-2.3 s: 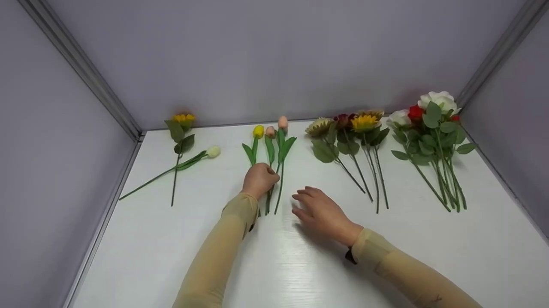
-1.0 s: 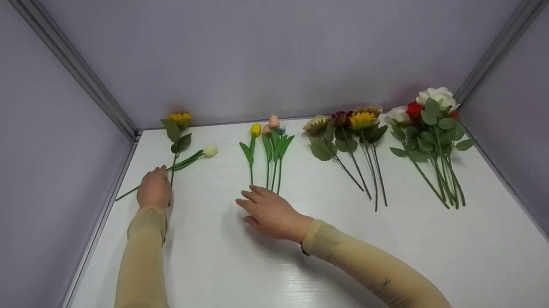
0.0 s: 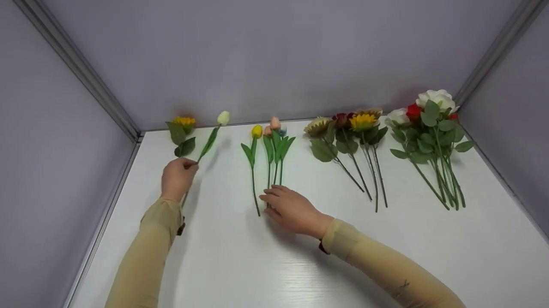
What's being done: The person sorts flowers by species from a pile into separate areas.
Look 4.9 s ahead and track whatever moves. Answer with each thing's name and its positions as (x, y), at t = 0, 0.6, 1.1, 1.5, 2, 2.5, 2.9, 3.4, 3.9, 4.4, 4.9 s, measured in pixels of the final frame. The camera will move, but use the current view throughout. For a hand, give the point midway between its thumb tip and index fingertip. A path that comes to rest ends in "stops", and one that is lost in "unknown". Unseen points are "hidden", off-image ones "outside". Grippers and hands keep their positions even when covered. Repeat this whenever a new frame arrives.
white tulip: (200, 158) (293, 148) (301, 151) (294, 153) (261, 155) (264, 161) stops
left hand: (200, 164) (295, 156) (303, 162) (297, 165) (264, 162) (266, 168) (266, 168) (264, 169) (264, 167) (207, 166) (176, 181)
right hand: (264, 202) (293, 196) (295, 201) (290, 202) (289, 195) (286, 197) (286, 200) (286, 202) (286, 202) (267, 190) (242, 205)

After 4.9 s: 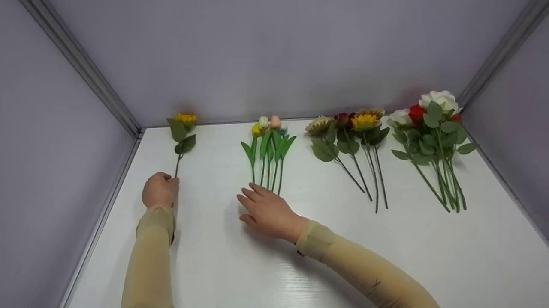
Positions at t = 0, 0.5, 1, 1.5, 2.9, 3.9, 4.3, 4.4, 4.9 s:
yellow sunflower: (180, 154) (182, 160) (183, 162) (186, 169) (309, 162) (339, 158) (361, 164) (360, 167) (357, 168)
left hand: (176, 178) (180, 186) (181, 176) (185, 176) (311, 168) (329, 181) (337, 194) (337, 196) unknown

